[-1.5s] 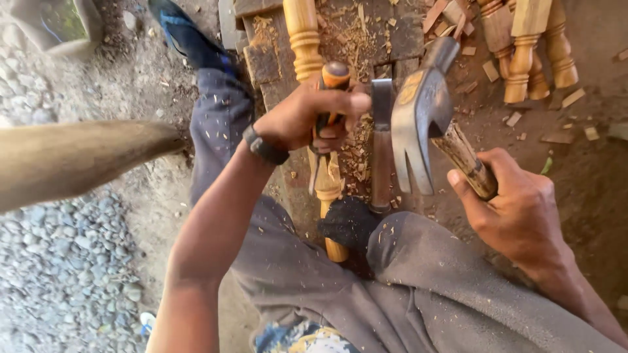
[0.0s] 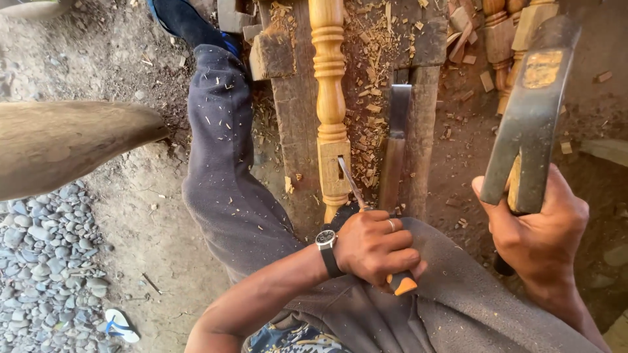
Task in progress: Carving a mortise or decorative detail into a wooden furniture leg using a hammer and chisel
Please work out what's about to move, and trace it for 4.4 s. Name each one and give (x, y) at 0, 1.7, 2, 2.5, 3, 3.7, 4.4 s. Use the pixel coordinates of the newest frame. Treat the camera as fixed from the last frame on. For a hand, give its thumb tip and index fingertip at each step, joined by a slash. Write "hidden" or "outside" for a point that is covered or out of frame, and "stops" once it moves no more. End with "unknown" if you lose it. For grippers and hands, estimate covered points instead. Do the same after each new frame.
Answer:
claw hammer with wooden handle: (525, 152) (492, 199) (514, 210) (513, 217) (427, 298) (433, 230) (471, 198)
chisel with orange and black handle: (381, 240) (379, 201) (381, 248) (365, 244) (357, 220) (381, 195) (380, 242)
left hand: (424, 256)/(401, 257) (415, 201)/(400, 198) (402, 266)/(396, 260) (404, 243)/(386, 246) (388, 216)/(376, 217) (397, 198)/(392, 203) (414, 235)/(397, 238)
right hand: (483, 184)/(500, 184) (538, 225)/(536, 204) (513, 229)/(526, 229) (509, 233)/(521, 232) (475, 243)/(494, 254) (481, 226)/(494, 234) (470, 223)/(479, 222)

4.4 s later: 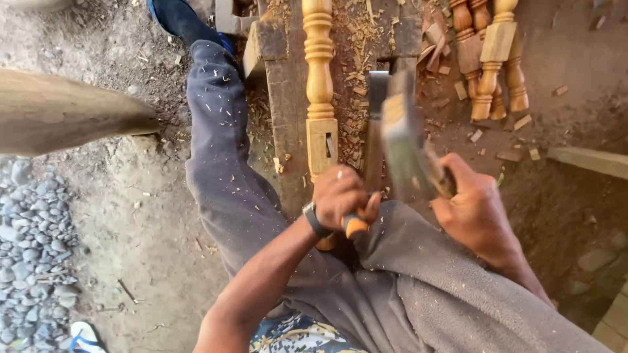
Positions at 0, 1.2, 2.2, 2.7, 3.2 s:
claw hammer with wooden handle: (424, 162) (447, 143) (400, 90) (457, 53) (379, 79)
chisel with orange and black handle: (346, 206) (320, 81) (327, 103) (335, 88) (322, 102)
left hand: (376, 196)/(362, 203) (354, 60)/(338, 56) (364, 105)/(360, 99) (366, 77)/(355, 79) (356, 101)/(349, 88)
right hand: (425, 186)/(432, 182) (433, 174)/(445, 164) (444, 115)/(447, 103) (452, 71)/(466, 59) (435, 93)/(435, 86)

